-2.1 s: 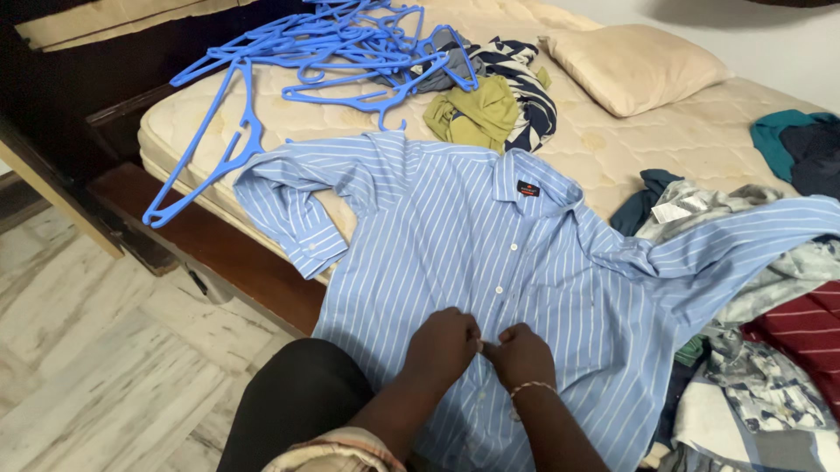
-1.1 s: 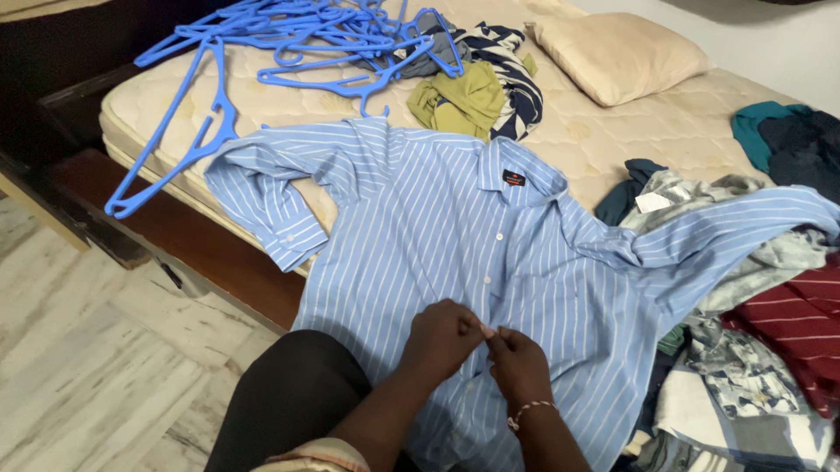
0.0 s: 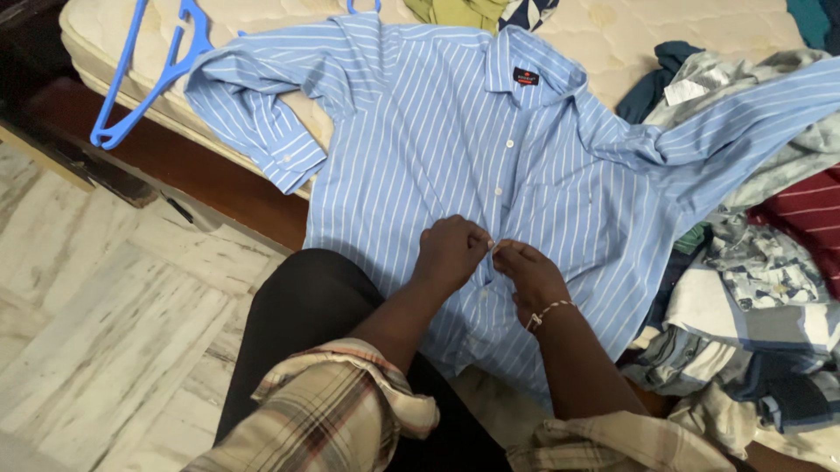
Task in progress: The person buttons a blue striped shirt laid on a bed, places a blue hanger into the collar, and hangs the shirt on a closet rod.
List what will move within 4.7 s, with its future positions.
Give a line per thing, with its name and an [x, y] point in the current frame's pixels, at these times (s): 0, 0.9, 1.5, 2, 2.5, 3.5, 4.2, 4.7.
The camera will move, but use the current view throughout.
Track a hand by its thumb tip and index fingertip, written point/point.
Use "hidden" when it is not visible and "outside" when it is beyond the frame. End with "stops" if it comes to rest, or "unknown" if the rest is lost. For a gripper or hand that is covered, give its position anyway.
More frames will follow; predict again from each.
blue striped shirt: [493, 197] [494, 211] [495, 196] [490, 200] [474, 195] [467, 211] [470, 204] [472, 202]
left hand: [491, 244]/[485, 245] [489, 251]/[479, 255] [422, 195]/[422, 187] [330, 188]/[284, 189] [272, 184]/[254, 186] [452, 210]/[457, 207] [454, 210]/[458, 201] [464, 214]/[461, 203]
right hand: [502, 251]/[498, 249] [499, 261]/[493, 265] [520, 258]/[507, 258] [649, 266]/[662, 284] [647, 285]/[654, 294] [450, 219]/[491, 226] [465, 217]/[489, 234] [477, 211]/[496, 232]

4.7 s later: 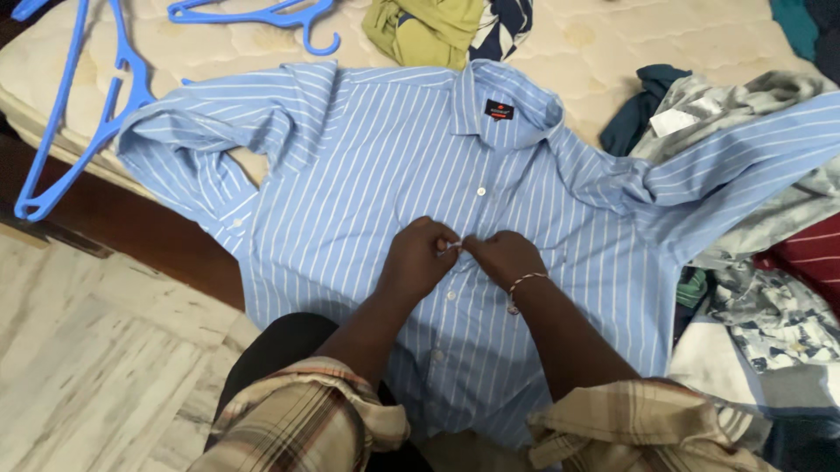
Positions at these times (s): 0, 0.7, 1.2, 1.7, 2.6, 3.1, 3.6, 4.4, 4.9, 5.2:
blue striped shirt: [465, 236] [482, 237] [481, 237] [481, 242] [484, 240] [485, 242] [486, 237] [490, 239] [491, 240] [495, 246]
left hand: [457, 252]/[453, 241] [476, 241]/[461, 239] [482, 247]/[466, 249] [480, 248]/[470, 252] [484, 245]/[477, 250] [476, 241]/[474, 242] [469, 244]/[473, 237] [477, 246]/[478, 234] [483, 227]/[485, 206] [490, 215]/[483, 199]
right hand: [471, 244]/[492, 264] [494, 244]/[497, 262] [484, 250]/[488, 262] [494, 255]/[489, 255] [484, 259]/[483, 252] [489, 253]/[484, 254] [492, 251]/[483, 254] [493, 255]/[482, 257] [488, 263]/[487, 259] [484, 274]/[488, 271]

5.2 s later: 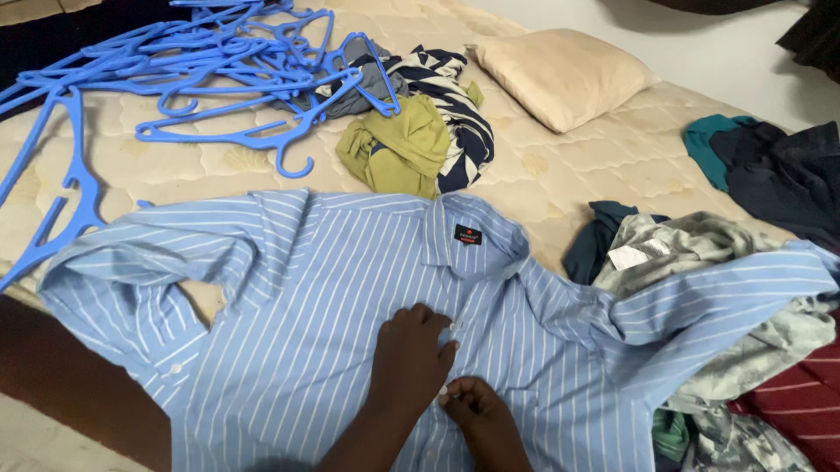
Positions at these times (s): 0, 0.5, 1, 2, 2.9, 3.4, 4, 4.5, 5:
blue striped shirt: [455, 374] [433, 370] [429, 369] [390, 364] [389, 365] [402, 355] [392, 347] stops
blue plastic hanger: [55, 203] [55, 203] [55, 203] [22, 212] [195, 126] [285, 227] [296, 239] stops
left hand: [451, 345]/[445, 327] [421, 327]/[408, 290] [389, 320]/[394, 298] [126, 229]/[98, 217] [193, 200]/[203, 192] [251, 295]/[268, 275] [257, 291]/[264, 280] [260, 299]/[265, 282] [261, 301]/[267, 283]
right hand: [443, 400]/[448, 395] [444, 396]/[448, 393] [426, 321]/[416, 293] [416, 314]/[410, 288] [415, 318]/[413, 292] [416, 317]/[418, 295] [408, 333]/[396, 318] [400, 332]/[404, 312] [396, 328]/[401, 314]

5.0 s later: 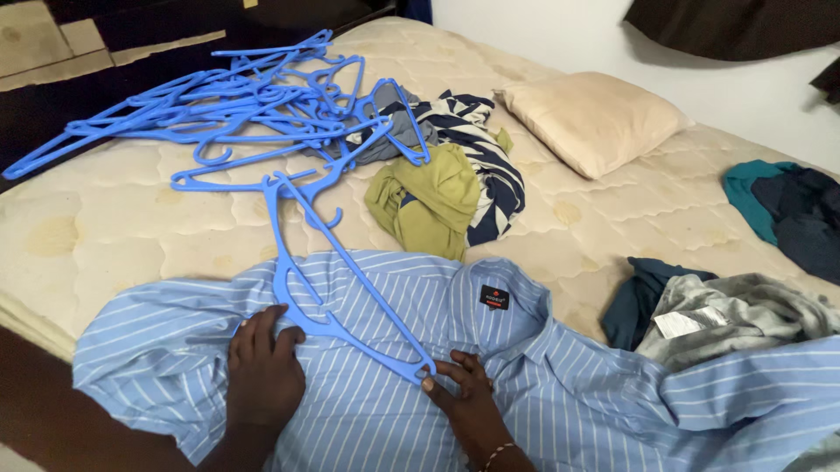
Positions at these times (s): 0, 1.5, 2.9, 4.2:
blue striped shirt: [440, 426] [440, 426] [427, 437] [464, 448]
blue plastic hanger: [328, 291] [565, 302] [372, 277] [415, 294]
left hand: [290, 354]/[297, 336] [476, 350]/[465, 340] [277, 252]/[273, 245] [318, 259]/[323, 262]
right hand: [426, 386]/[430, 369] [444, 387]/[449, 355] [460, 371]/[454, 360] [587, 312]/[592, 320]

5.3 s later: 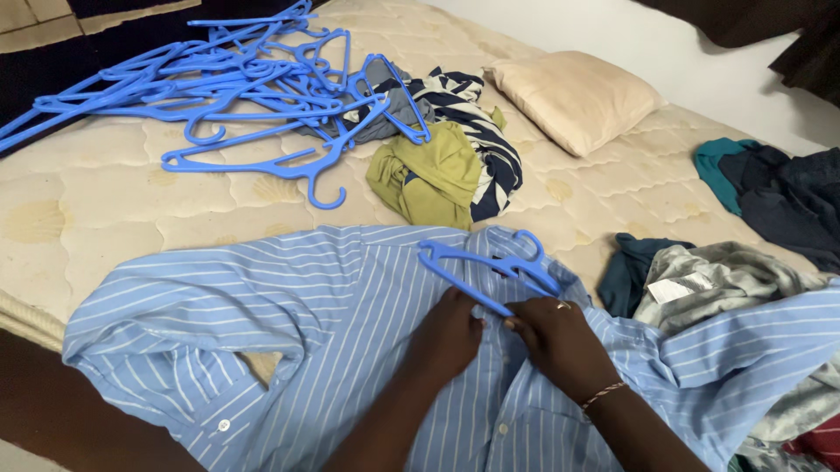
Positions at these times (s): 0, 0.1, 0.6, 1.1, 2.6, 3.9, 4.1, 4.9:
blue striped shirt: [492, 409] [493, 410] [477, 425] [465, 428] [469, 401] [460, 410] [465, 414] [462, 428]
blue plastic hanger: [509, 281] [510, 279] [510, 288] [508, 294] [497, 257] [493, 246] stops
left hand: [483, 321]/[481, 295] [499, 338]/[484, 304] [451, 285]/[444, 294] [398, 258]/[402, 260] [472, 315]/[467, 275] [470, 313]/[458, 315] [474, 322]/[462, 319] [464, 339]/[454, 330]
right hand: [506, 323]/[508, 317] [508, 320]/[506, 311] [503, 332]/[504, 322] [501, 342]/[490, 328] [524, 296]/[550, 264] [478, 335]/[488, 335] [491, 338]/[489, 346] [477, 337]/[468, 338]

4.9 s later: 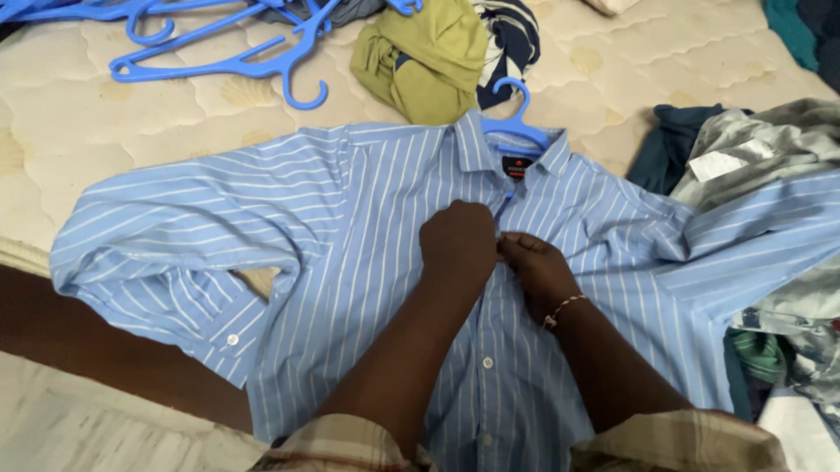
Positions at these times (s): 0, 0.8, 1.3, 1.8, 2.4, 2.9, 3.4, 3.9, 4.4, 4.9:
left hand: [486, 245]/[475, 237] [497, 236]/[480, 234] [505, 237]/[485, 239] [498, 231]/[485, 234] [495, 234]/[483, 241] [498, 240]/[492, 241] [501, 241]/[494, 242] [516, 238]/[491, 246] [498, 246]/[483, 246] [504, 246]/[483, 244]
right hand: [500, 243]/[491, 244] [513, 241]/[504, 238] [510, 245]/[503, 244] [511, 244]/[501, 245] [503, 243]/[493, 242] [506, 252]/[505, 249] [506, 255]/[511, 252] [500, 254]/[507, 258] [489, 263]/[505, 250] [496, 258]/[507, 255]

